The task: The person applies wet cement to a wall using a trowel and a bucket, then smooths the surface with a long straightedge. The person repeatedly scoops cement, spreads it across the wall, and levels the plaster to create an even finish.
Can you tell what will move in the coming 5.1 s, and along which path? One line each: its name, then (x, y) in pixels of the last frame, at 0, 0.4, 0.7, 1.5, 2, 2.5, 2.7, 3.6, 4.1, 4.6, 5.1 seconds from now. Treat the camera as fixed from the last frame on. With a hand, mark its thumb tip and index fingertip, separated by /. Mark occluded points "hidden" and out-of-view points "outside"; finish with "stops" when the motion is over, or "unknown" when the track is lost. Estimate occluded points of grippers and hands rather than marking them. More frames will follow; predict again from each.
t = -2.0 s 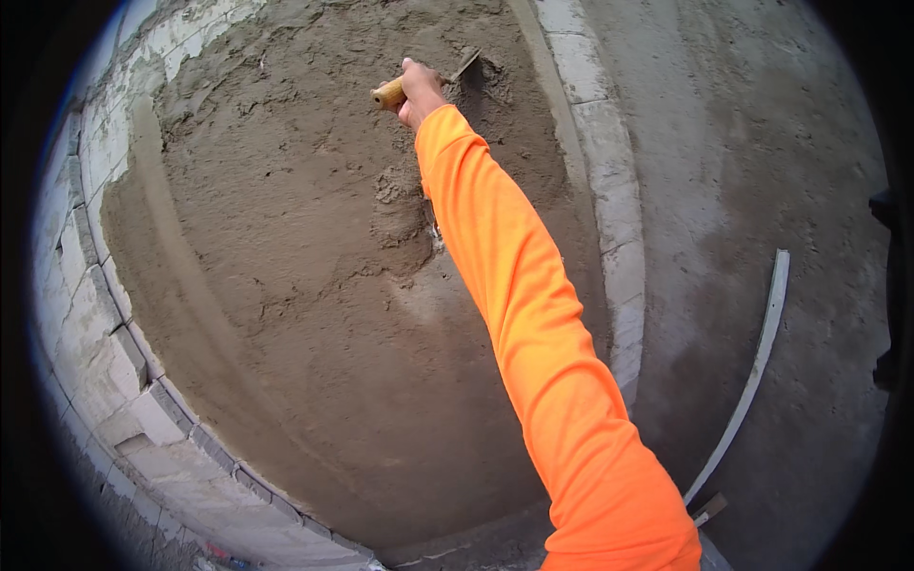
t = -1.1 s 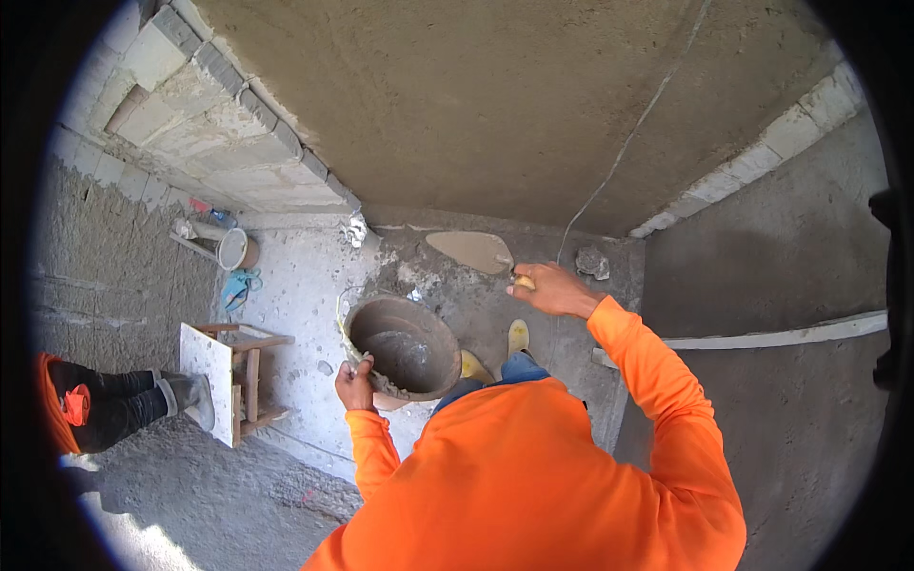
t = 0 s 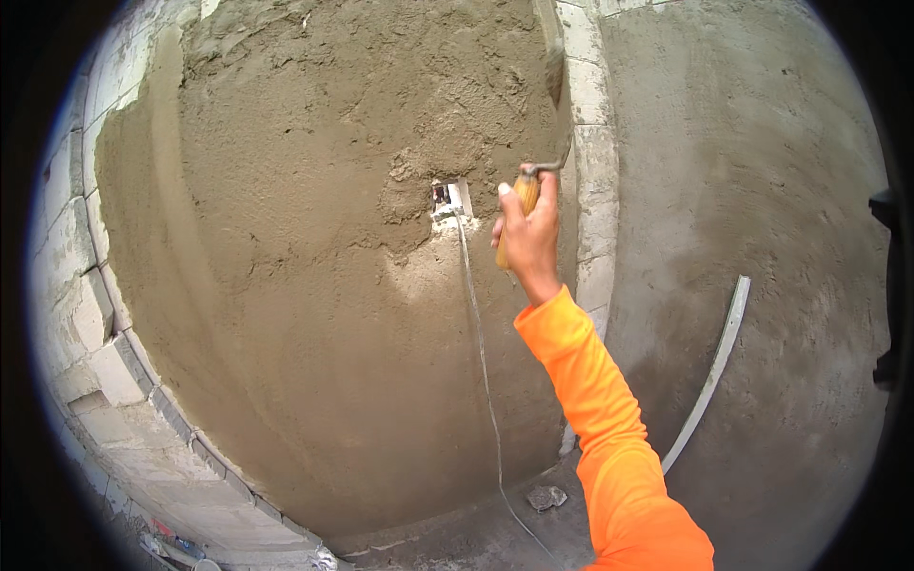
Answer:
pointed trowel with wooden handle: (556, 107) (387, 161) (357, 546) outside (430, 546) outside (399, 562) outside outside (429, 526) (563, 24)
right hand: (507, 194)/(521, 179) (401, 222)/(407, 203) (386, 547)/(385, 540) (446, 568)/(445, 564) (469, 548)/(474, 546) outside outside outside outside (450, 531)/(456, 544) (509, 66)/(531, 64)

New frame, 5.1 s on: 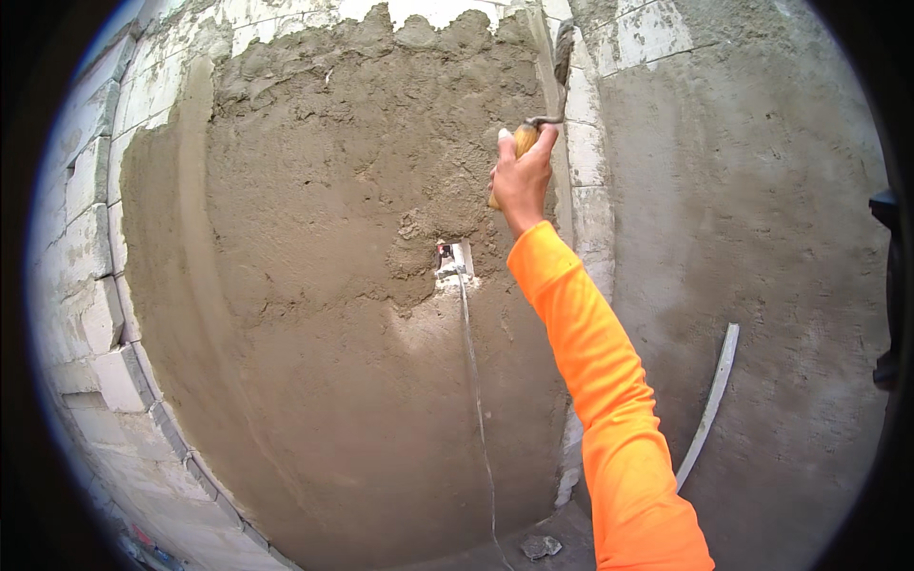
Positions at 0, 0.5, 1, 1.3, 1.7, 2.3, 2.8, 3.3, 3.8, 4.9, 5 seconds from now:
pointed trowel with wooden handle: (557, 97) (342, 406) outside outside outside (548, 115) (320, 375) outside outside (558, 102) (529, 113)
right hand: (508, 138)/(528, 135) (383, 451)/(374, 433) outside outside outside (507, 154)/(520, 151) (362, 426)/(358, 410) outside outside (525, 142)/(548, 135) (505, 158)/(524, 148)

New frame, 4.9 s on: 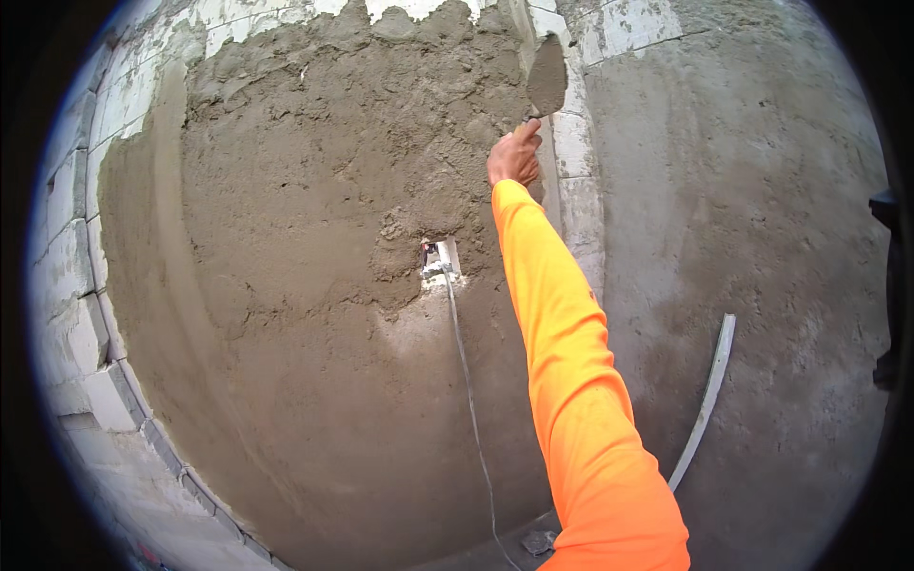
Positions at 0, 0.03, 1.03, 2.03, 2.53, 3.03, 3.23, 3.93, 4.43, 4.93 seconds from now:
pointed trowel with wooden handle: (544, 91) (513, 103) (491, 95) (512, 132) (549, 94) (564, 120) (485, 280) (469, 471) (457, 570) (529, 193)
cement bucket with wire handle: hidden hidden hidden hidden hidden (419, 540) (438, 547) (432, 563) outside (369, 556)
left hand: outside outside outside outside outside outside (426, 569)/outside outside/(414, 570) outside/(385, 565) outside
right hand: (511, 133)/(534, 126) (490, 151)/(509, 139) (514, 108)/(519, 102) (541, 144)/(545, 139) (567, 103)/(568, 106) (571, 139)/(575, 140) (532, 296)/(535, 290) outside (480, 568)/outside (523, 223)/(525, 219)

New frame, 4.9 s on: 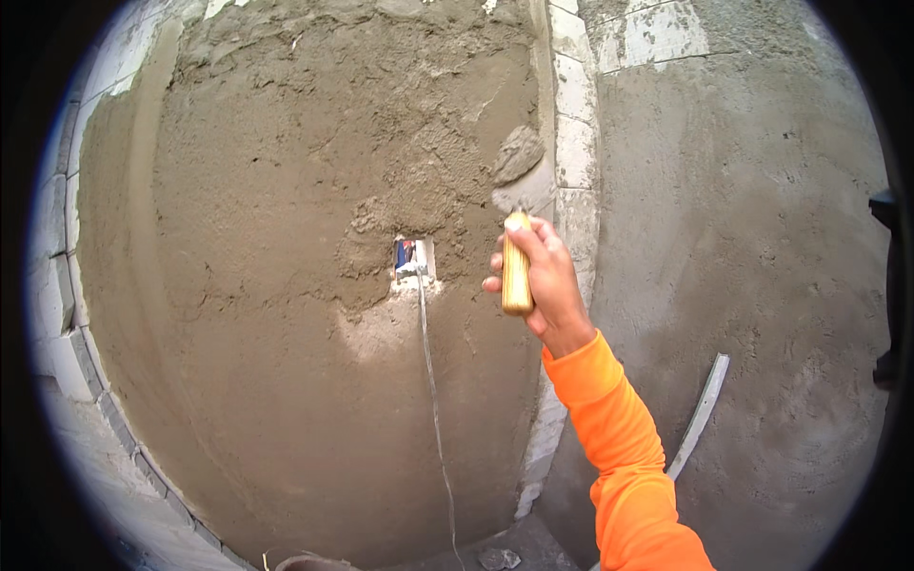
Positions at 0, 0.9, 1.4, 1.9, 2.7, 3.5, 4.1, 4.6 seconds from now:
pointed trowel with wooden handle: (521, 197) (479, 70) (530, 53) (566, 82) (434, 550) (395, 433) (488, 42) (440, 85)
cement bucket with wire handle: (314, 564) hidden hidden hidden (412, 561) (362, 563) hidden hidden
right hand: (511, 230)/(514, 226) (492, 98)/(502, 90) (550, 65)/(554, 64) (578, 96)/(580, 100) (466, 561)/(462, 555) (437, 461)/(416, 461) (442, 93)/(465, 77) (463, 114)/(474, 106)

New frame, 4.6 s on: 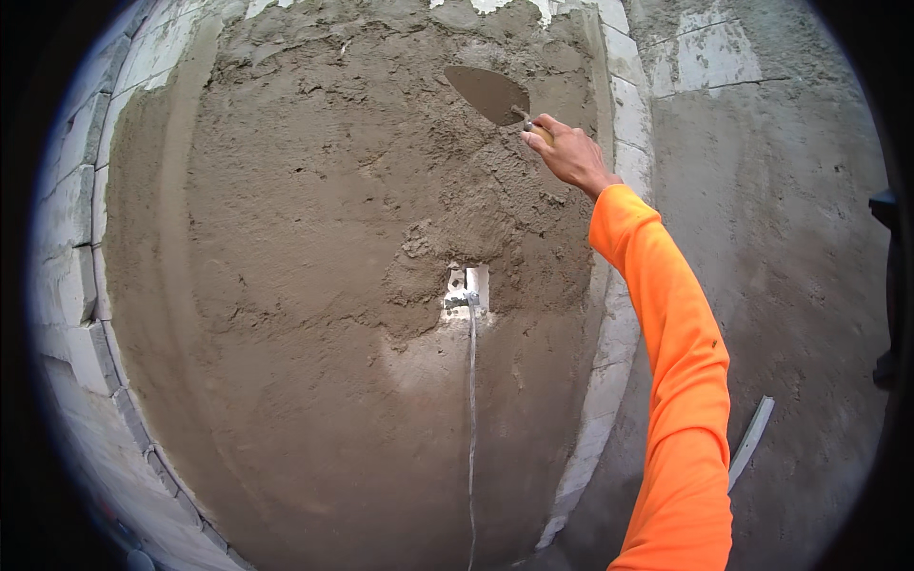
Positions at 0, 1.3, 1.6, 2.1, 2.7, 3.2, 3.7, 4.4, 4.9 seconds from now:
pointed trowel with wooden handle: (501, 103) (593, 72) (614, 89) (619, 102) (562, 92) (591, 75) (602, 114) (397, 566) outside
right hand: (526, 135)/(535, 128) (614, 85)/(616, 90) (626, 104)/(631, 105) (633, 119)/(636, 119) (592, 109)/(593, 101) (611, 87)/(614, 88) (626, 134)/(627, 134) outside/(436, 564) outside

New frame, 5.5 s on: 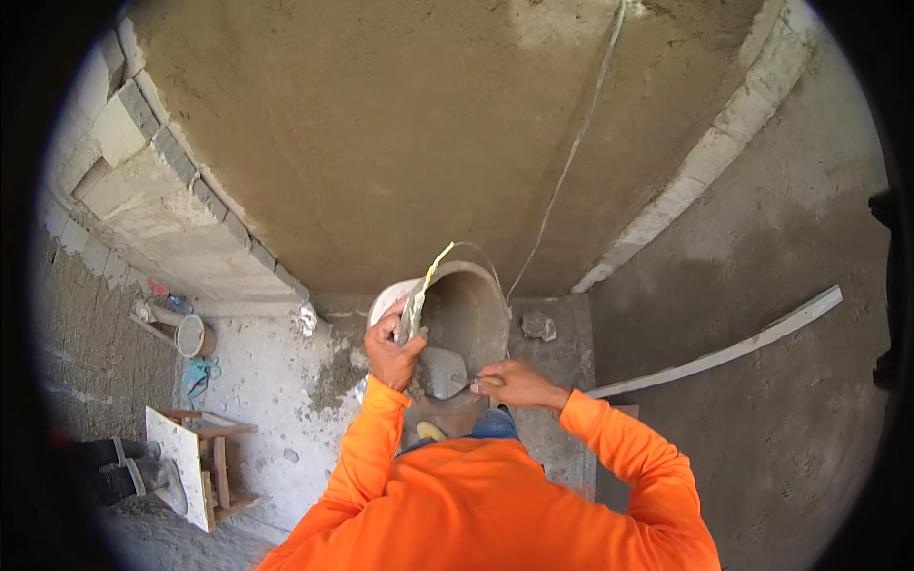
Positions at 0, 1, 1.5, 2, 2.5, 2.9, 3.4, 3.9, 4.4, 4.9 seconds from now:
pointed trowel with wooden handle: (451, 377) hidden outside hidden hidden hidden hidden outside hidden (440, 255)
cement bucket with wire handle: (450, 335) (348, 368) (313, 378) hidden hidden hidden hidden (383, 311) (368, 295) (409, 298)
left hand: (420, 338)/(415, 325) (269, 396)/(269, 398) (284, 399)/(279, 391) (343, 346)/(330, 338) (385, 325)/(372, 326) (390, 324)/(377, 328) (355, 339)/(350, 344) (364, 348)/(353, 357) (368, 342)/(363, 352) (368, 308)/(353, 286)

